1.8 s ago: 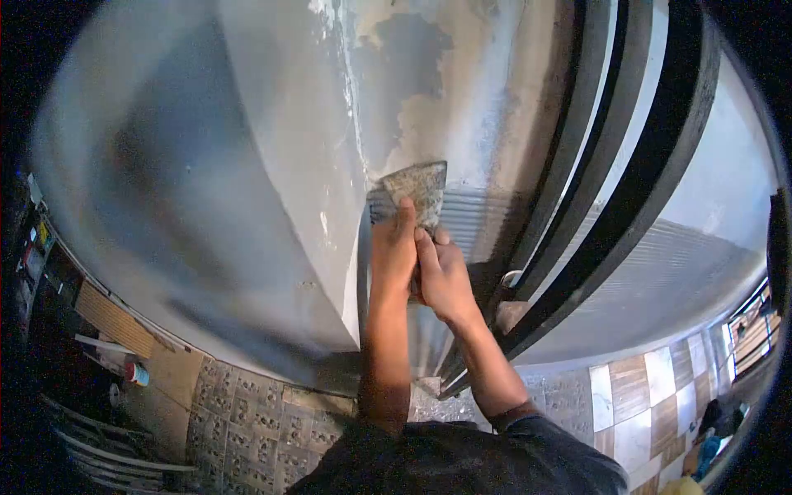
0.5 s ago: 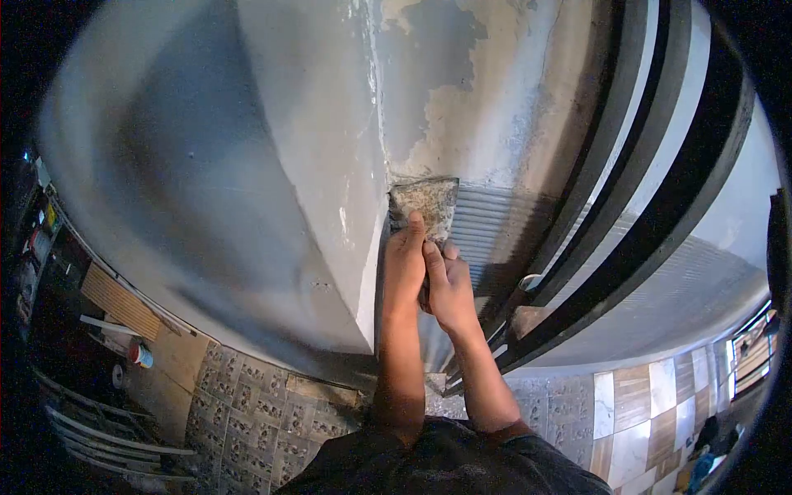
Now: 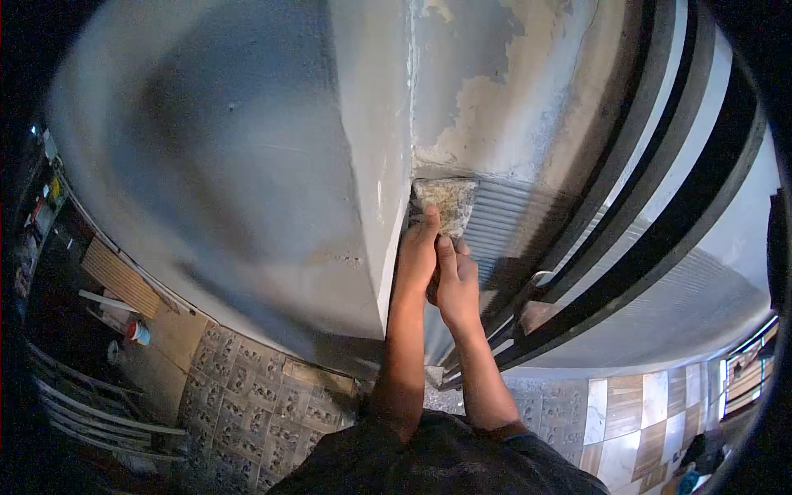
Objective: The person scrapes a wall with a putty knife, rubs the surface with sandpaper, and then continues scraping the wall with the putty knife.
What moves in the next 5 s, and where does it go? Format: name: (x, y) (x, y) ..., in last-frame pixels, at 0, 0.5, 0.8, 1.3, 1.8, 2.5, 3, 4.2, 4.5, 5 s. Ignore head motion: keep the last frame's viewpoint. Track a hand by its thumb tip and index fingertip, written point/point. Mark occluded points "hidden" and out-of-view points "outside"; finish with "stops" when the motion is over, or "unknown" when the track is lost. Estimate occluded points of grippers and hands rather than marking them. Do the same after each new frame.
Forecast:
putty knife with wooden handle: (448, 217) (448, 216) (450, 217) (450, 217) (450, 217) (450, 218) (454, 251) (493, 208) (490, 195) (491, 180)
left hand: (428, 202)/(453, 228) (431, 203)/(456, 229) (431, 203)/(456, 231) (431, 203)/(455, 233) (432, 204)/(454, 231) (431, 205)/(457, 234) (443, 242)/(458, 263) (472, 198)/(481, 213) (483, 183)/(485, 203) (490, 167)/(487, 192)
right hand: (447, 239)/(434, 263) (444, 240)/(438, 259) (445, 240)/(441, 254) (446, 242)/(431, 262) (446, 242)/(433, 262) (449, 238)/(440, 256) (456, 274)/(445, 295) (492, 229)/(475, 248) (482, 219)/(458, 233) (487, 204)/(468, 221)

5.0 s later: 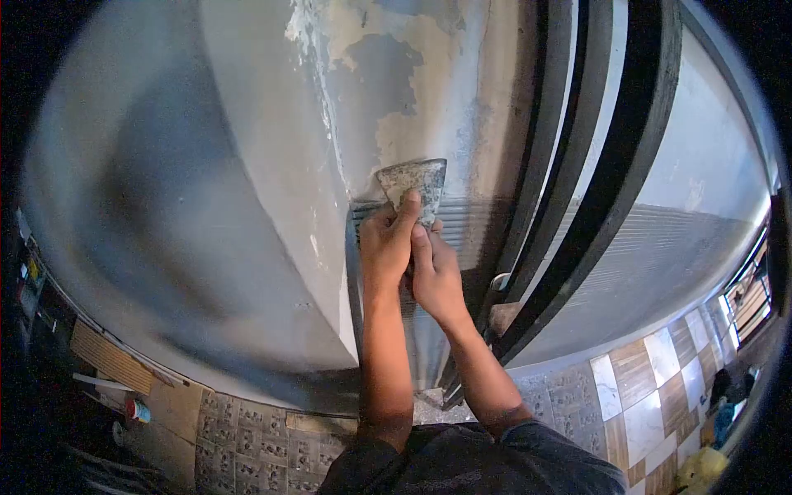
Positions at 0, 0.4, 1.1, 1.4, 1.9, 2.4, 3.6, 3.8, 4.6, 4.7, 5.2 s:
left hand: (418, 194)/(423, 216) (410, 188)/(436, 210) (420, 199)/(435, 212) (416, 195)/(431, 203) (408, 193)/(416, 210) (405, 195)/(411, 228) (403, 188)/(410, 222) (404, 192)/(408, 230) (411, 180)/(410, 223) (409, 178)/(414, 224) (410, 173)/(417, 215)
right hand: (423, 228)/(411, 247) (420, 228)/(406, 251) (422, 232)/(401, 244) (436, 224)/(418, 246) (440, 216)/(405, 248) (438, 215)/(407, 252) (438, 211)/(411, 251) (439, 219)/(412, 258) (444, 207)/(416, 245) (445, 204)/(419, 243) (447, 200)/(410, 238)

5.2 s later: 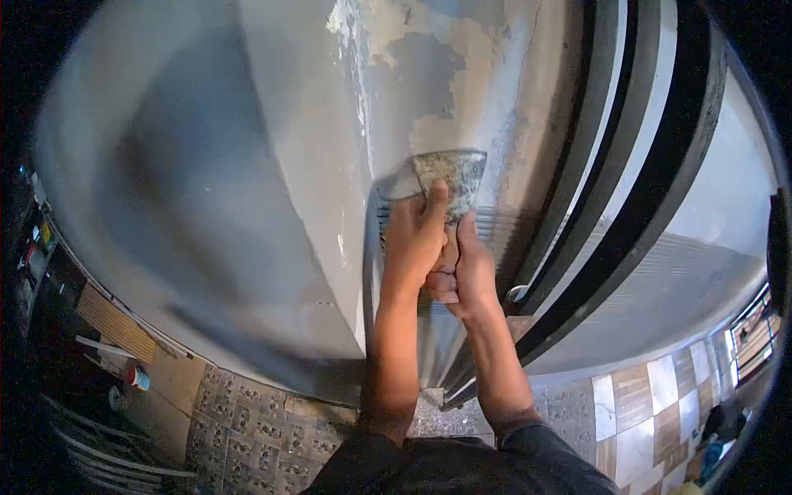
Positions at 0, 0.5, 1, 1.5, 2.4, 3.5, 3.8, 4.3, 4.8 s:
putty knife with wooden handle: (454, 202) (453, 196) (455, 201) (457, 198) (449, 202) (445, 182) (447, 197) stops
left hand: (442, 179)/(444, 220) (443, 168)/(440, 216) (443, 178)/(441, 222) (444, 176)/(446, 221) (434, 177)/(441, 211) (433, 164)/(431, 196) (434, 176)/(434, 215) (436, 174)/(441, 202) (438, 176)/(439, 213)

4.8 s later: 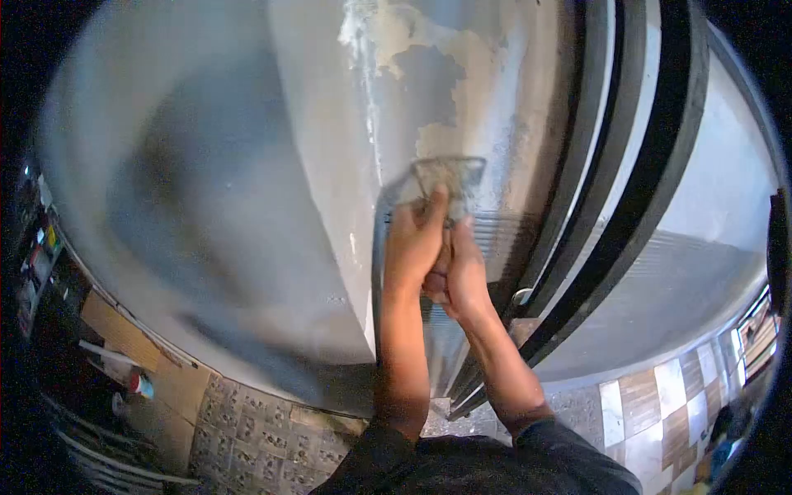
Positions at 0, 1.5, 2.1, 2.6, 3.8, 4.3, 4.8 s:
putty knife with wooden handle: (453, 205) (460, 212) (454, 201) (456, 199) (456, 250) (466, 249) (464, 246)
left hand: (443, 181)/(444, 217) (451, 188)/(453, 215) (439, 176)/(444, 211) (441, 165)/(447, 199) (448, 235)/(472, 251) (456, 233)/(458, 249) (454, 232)/(457, 260)
right hand: (472, 216)/(436, 245) (478, 213)/(452, 251) (473, 209)/(446, 248) (474, 208)/(442, 247) (462, 278)/(464, 273) stops

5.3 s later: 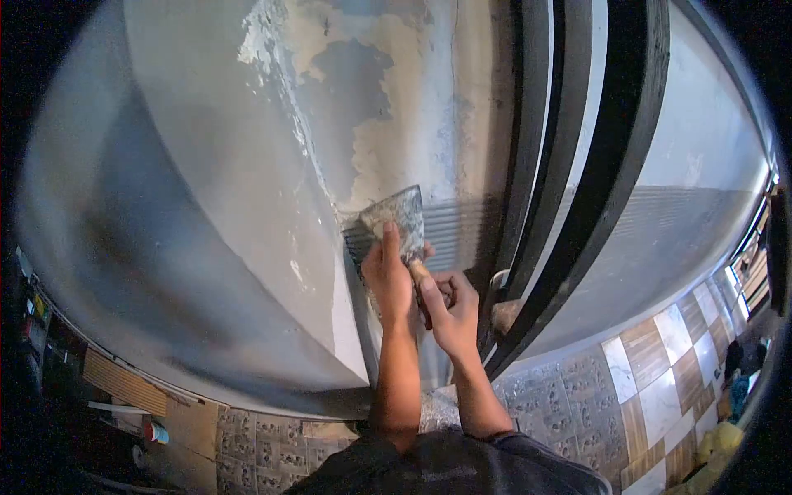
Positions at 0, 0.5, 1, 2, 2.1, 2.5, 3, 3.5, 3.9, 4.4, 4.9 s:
putty knife with wooden handle: (406, 238) (401, 236) (414, 232) (431, 280) (427, 281) (453, 292) (470, 283) (412, 288) (413, 289) (416, 295) (408, 283)
folded maroon sandpaper: (499, 283) (499, 283) (499, 283) (499, 283) (499, 283) (499, 283) (492, 282) (465, 291) (464, 300) (454, 319) (453, 320)
left hand: (386, 224)/(413, 236) (386, 222)/(403, 236) (410, 240)/(418, 251) (450, 292)/(440, 288) (444, 295)/(434, 292) (478, 298)/(477, 292) (480, 296)/(477, 283) (443, 291)/(435, 277) (444, 299)/(437, 290) (448, 302)/(440, 285) (443, 288)/(429, 270)
right hand: (426, 279)/(428, 281) (413, 268)/(416, 262) (413, 268)/(431, 242) (554, 299)/(553, 285) (556, 278)/(552, 266) (562, 282)/(557, 276) (610, 329)/(600, 326) (555, 367)/(546, 365) (447, 336)/(501, 308) (440, 335)/(479, 307) (452, 338)/(472, 311)

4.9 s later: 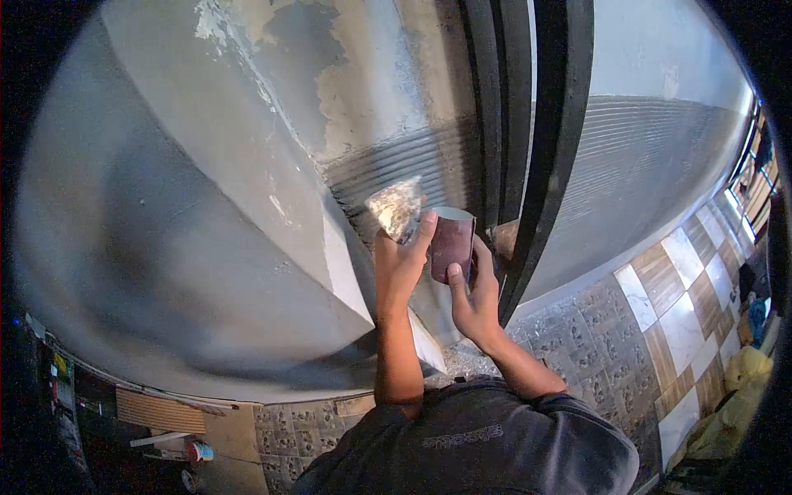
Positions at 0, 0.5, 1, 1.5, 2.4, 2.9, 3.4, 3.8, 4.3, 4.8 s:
putty knife with wooden handle: (398, 215) (413, 222) (397, 227) (394, 230) (401, 236) (393, 239) (412, 242) (413, 237) (389, 239) (370, 231)
folded maroon sandpaper: (452, 245) (464, 244) (453, 232) (446, 222) (458, 240) (475, 238) (468, 247) (466, 247) (449, 225) (430, 92)
left hand: (434, 212)/(418, 200) (459, 232)/(437, 210) (449, 228)/(420, 207) (439, 221)/(416, 209) (446, 233)/(422, 213) (451, 236)/(423, 213) (462, 246)/(442, 222) (457, 242)/(435, 222) (439, 231)/(409, 219) (412, 215)/(393, 202)
right hand: (455, 265)/(470, 235) (471, 252)/(472, 235) (456, 265)/(484, 226) (438, 269)/(465, 221) (451, 259)/(456, 239) (468, 258)/(472, 243) (458, 263)/(465, 244) (455, 266)/(467, 243) (446, 264)/(467, 227) (428, 129)/(450, 83)

